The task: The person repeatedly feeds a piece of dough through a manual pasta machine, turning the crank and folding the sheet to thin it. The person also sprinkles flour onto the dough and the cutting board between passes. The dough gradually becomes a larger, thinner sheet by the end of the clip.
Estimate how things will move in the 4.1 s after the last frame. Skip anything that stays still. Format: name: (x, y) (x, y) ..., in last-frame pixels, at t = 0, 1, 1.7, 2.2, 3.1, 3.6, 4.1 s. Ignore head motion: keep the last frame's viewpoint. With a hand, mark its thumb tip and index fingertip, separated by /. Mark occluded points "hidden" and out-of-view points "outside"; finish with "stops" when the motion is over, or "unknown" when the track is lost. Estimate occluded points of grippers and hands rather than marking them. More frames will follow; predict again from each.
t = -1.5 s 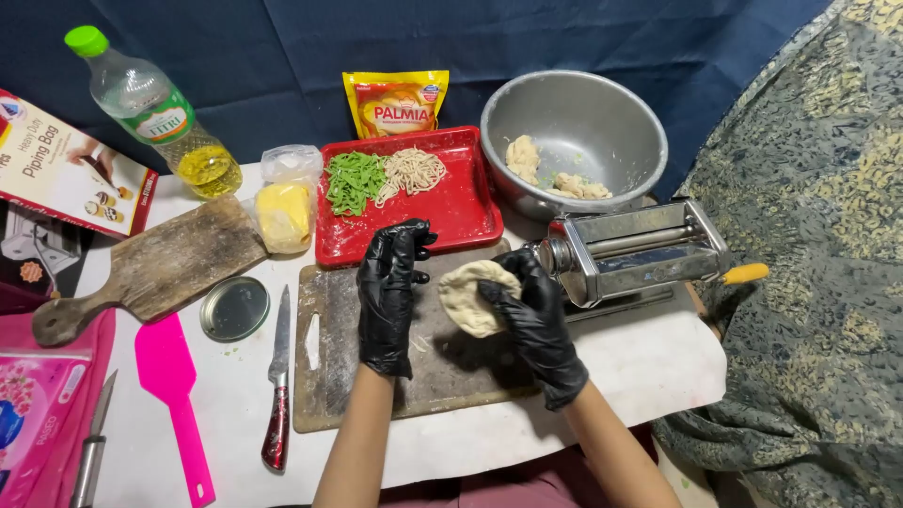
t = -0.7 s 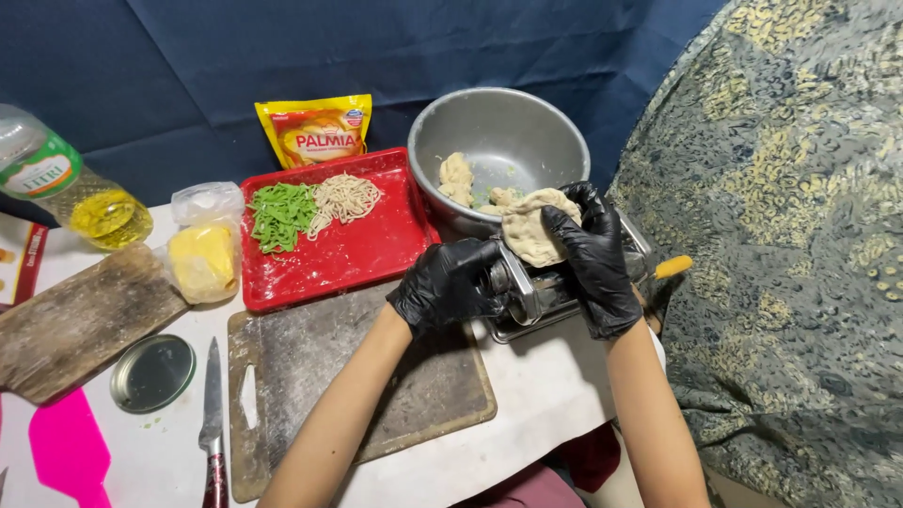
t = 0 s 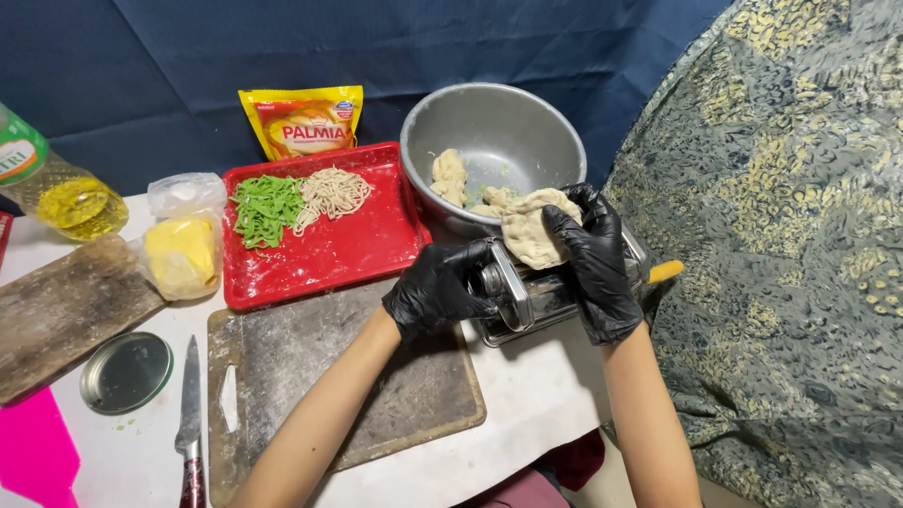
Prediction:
flattened piece of pale dough: (538, 229) (539, 230) (538, 230) (536, 230) (585, 232) (586, 231) (598, 234)
pasta machine crank with yellow handle: (663, 271) (663, 271) (663, 271) (663, 271) (689, 266) (703, 270) (703, 270)
left hand: (505, 298)/(502, 257) (509, 295)/(488, 264) (496, 305)/(488, 282) (508, 294)/(496, 260) (576, 254)/(567, 214) (573, 250)/(570, 222) (619, 223)/(606, 206)
right hand: (527, 206)/(539, 189) (533, 206)/(548, 191) (536, 210)/(550, 193) (534, 210)/(548, 194) (671, 254)/(674, 242) (597, 248)/(603, 227) (583, 258)/(598, 220)

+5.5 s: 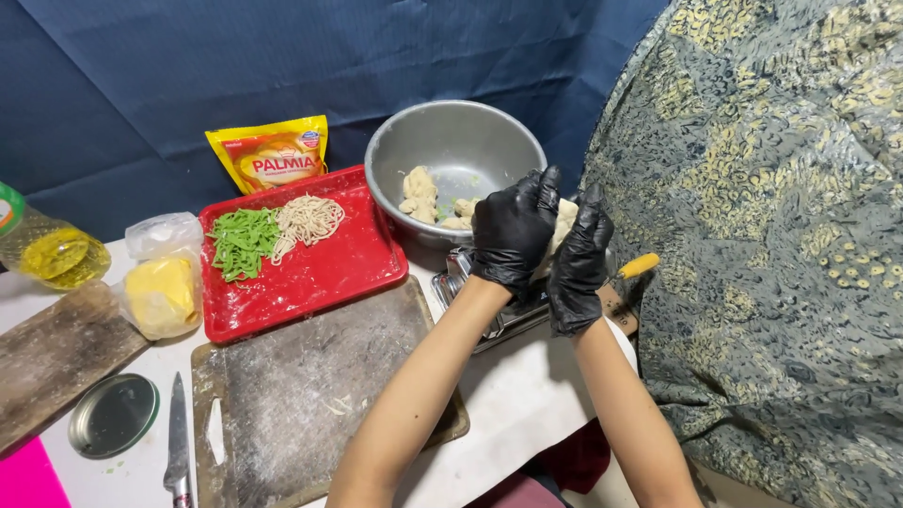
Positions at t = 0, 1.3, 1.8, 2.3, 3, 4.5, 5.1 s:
flattened piece of pale dough: (563, 224) (549, 235) (549, 239) (547, 239) (543, 235) (546, 251) (541, 245)
pasta machine crank with yellow handle: (635, 267) (661, 293) (700, 252) (645, 178) (614, 250) (674, 193) (609, 201)
left hand: (552, 172)/(549, 184) (538, 255)/(538, 217) (524, 250)/(515, 249) (550, 262)/(529, 244) (554, 238)/(523, 238) (554, 223)/(524, 242) (543, 243)/(532, 235)
right hand: (579, 194)/(579, 187) (676, 270)/(681, 286) (750, 208)/(726, 233) (672, 131)/(658, 158) (606, 226)/(613, 243) (732, 135)/(687, 164) (617, 150)/(622, 181)

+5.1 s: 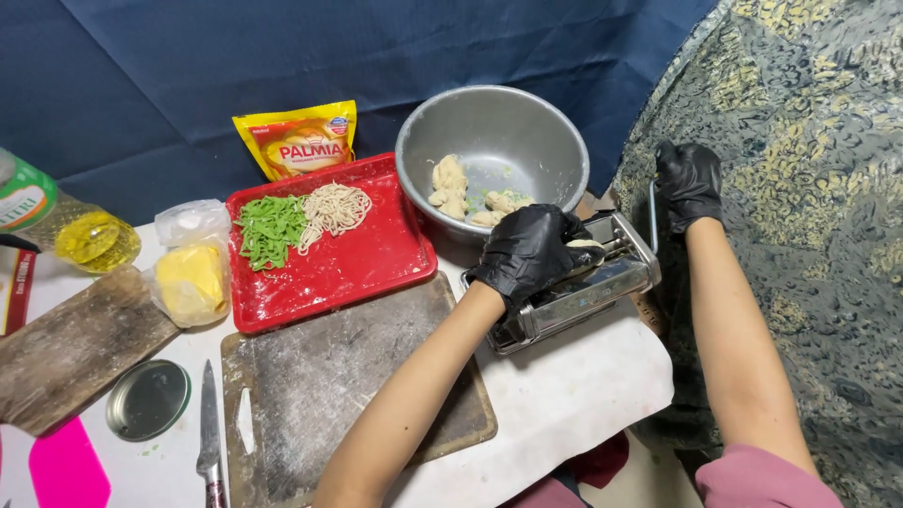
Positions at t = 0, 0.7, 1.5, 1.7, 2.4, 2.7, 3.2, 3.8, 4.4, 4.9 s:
flattened piece of pale dough: (583, 247) (584, 253) (584, 263) (584, 263) (566, 270) (566, 270) (565, 277) (577, 335) (575, 347) (578, 368)
pasta machine crank with yellow handle: (653, 198) (653, 249) (741, 283) (752, 265) (700, 178) (675, 182) (641, 218) (654, 253) (714, 291) (676, 182)
left hand: (590, 248)/(577, 238) (597, 245)/(573, 237) (592, 222)/(565, 245) (593, 220)/(562, 245) (534, 359)/(530, 329) (558, 343)/(536, 321) (570, 322)/(549, 296) (570, 320)/(546, 300) (561, 321)/(549, 298) (568, 341)/(567, 341)
right hand: (665, 142)/(668, 175) (639, 227)/(649, 244) (799, 237)/(764, 268) (833, 223)/(789, 243) (732, 108)/(712, 154) (697, 118)/(685, 153) (654, 167)/(650, 192) (642, 236)/(649, 249) (747, 253)/(743, 279) (698, 110)/(686, 150)

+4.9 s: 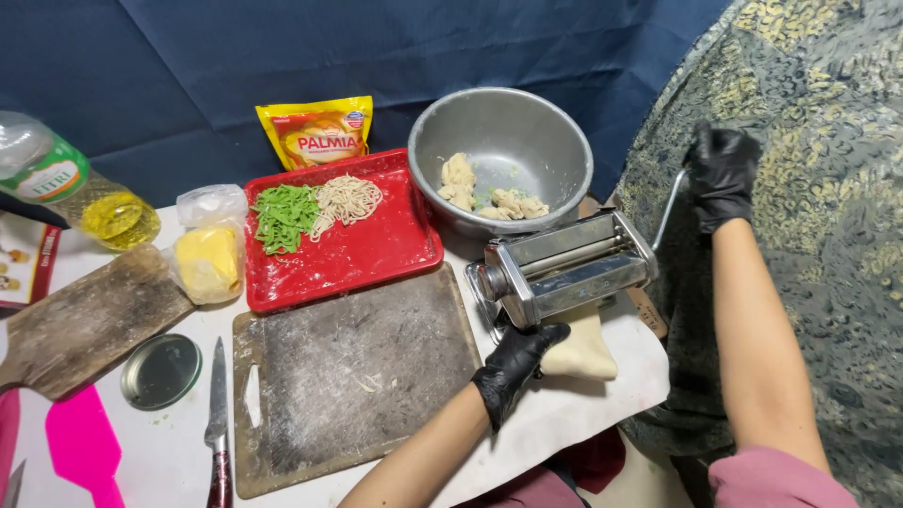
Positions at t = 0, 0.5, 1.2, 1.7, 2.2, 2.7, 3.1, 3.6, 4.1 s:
flattened piece of pale dough: (576, 347) (446, 371) (372, 352) (357, 341) (357, 341) (357, 341) (357, 341) (382, 356) (482, 258)
pasta machine crank with yellow handle: (677, 185) (651, 243) (660, 260) stops
left hand: (568, 328)/(567, 329) (454, 365)/(470, 360) (361, 382)/(356, 316) (386, 313)/(377, 279) (509, 273)/(491, 250) (506, 294)/(489, 265) (496, 308)/(482, 252) (401, 337)/(384, 301) (469, 277)/(468, 249)
right hand: (699, 116)/(687, 154) (636, 220)/(644, 249) (636, 239)/(645, 245) (642, 238)/(649, 245) stops

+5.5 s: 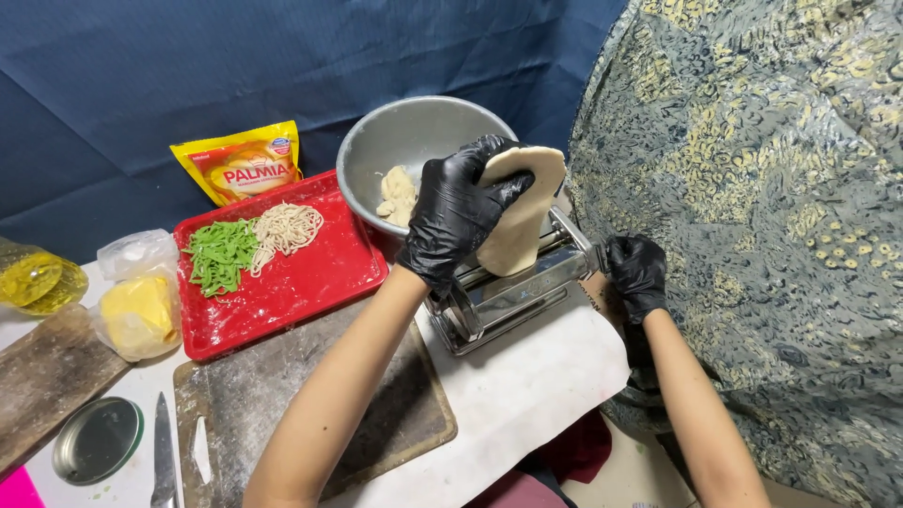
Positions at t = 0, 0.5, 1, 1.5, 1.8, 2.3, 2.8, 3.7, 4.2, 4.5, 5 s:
flattened piece of pale dough: (521, 209) (515, 202) (535, 207) (536, 212) (533, 213) (501, 209) (489, 212) (477, 243) (493, 254) stops
pasta machine crank with yellow handle: (607, 258) (605, 259) (605, 258) (604, 258) (608, 258) (671, 262) (616, 172) (673, 217) (591, 215) (604, 256) (678, 254)
left hand: (534, 177)/(523, 149) (524, 168)/(515, 139) (543, 174)/(534, 150) (540, 181)/(536, 156) (538, 187)/(534, 158) (508, 174)/(507, 156) (483, 179)/(467, 157) (442, 206)/(437, 186) (467, 361)/(467, 338) (502, 353)/(467, 319) (517, 327)/(495, 303)
right hand: (606, 241)/(614, 259) (607, 240)/(617, 258) (608, 241)/(614, 258) (609, 240)/(615, 258) (609, 242)/(615, 260) (714, 214)/(690, 243) (639, 106)/(623, 141) (714, 151)/(699, 185) (590, 161)/(593, 186) (609, 230)/(611, 246) (730, 201)/(704, 236)

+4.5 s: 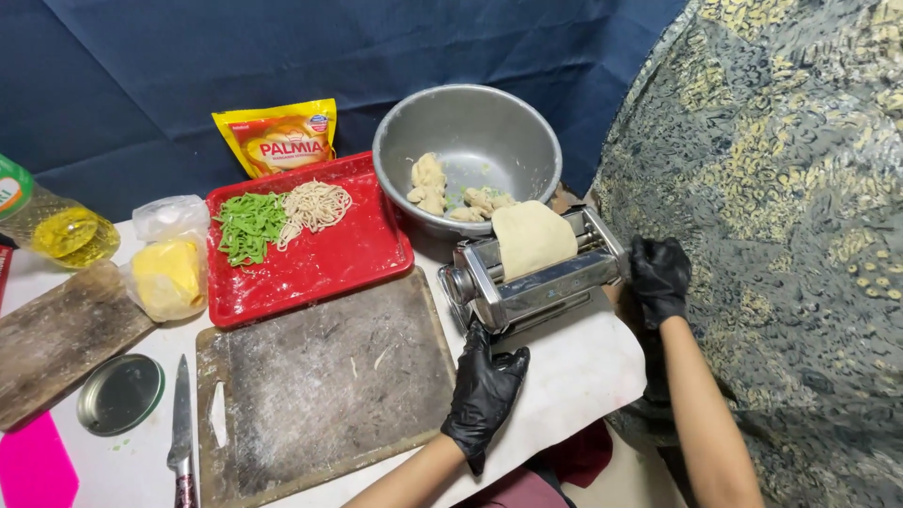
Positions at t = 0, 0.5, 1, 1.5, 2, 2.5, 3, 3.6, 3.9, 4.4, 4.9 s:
flattened piece of pale dough: (533, 238) (533, 238) (533, 238) (533, 238) (533, 238) (533, 238) (555, 321) (551, 336) (571, 360) (603, 416) (607, 267)
pasta machine crank with yellow handle: (629, 262) (710, 267) (673, 184) (624, 215) (645, 281) (706, 220) (652, 184) (639, 274) (708, 260) (610, 216) (644, 242)
left hand: (522, 349)/(488, 312) (539, 325)/(517, 299) (532, 364)/(495, 323) (550, 321)/(522, 297) (540, 319)/(527, 307) (531, 312)/(552, 310) (537, 317)/(545, 320) (556, 336)/(554, 340) (574, 348)/(575, 355) (590, 338)/(607, 321) (578, 249)/(596, 239)
right hand: (638, 236)/(637, 253) (773, 218)/(740, 252) (711, 115)/(690, 152) (626, 163)/(630, 187) (646, 258)/(656, 276) (747, 149)/(736, 182) (677, 119)/(667, 152) (636, 256)/(644, 269) (750, 201)/(738, 240) (598, 192)/(607, 208) (631, 214)/(633, 209)

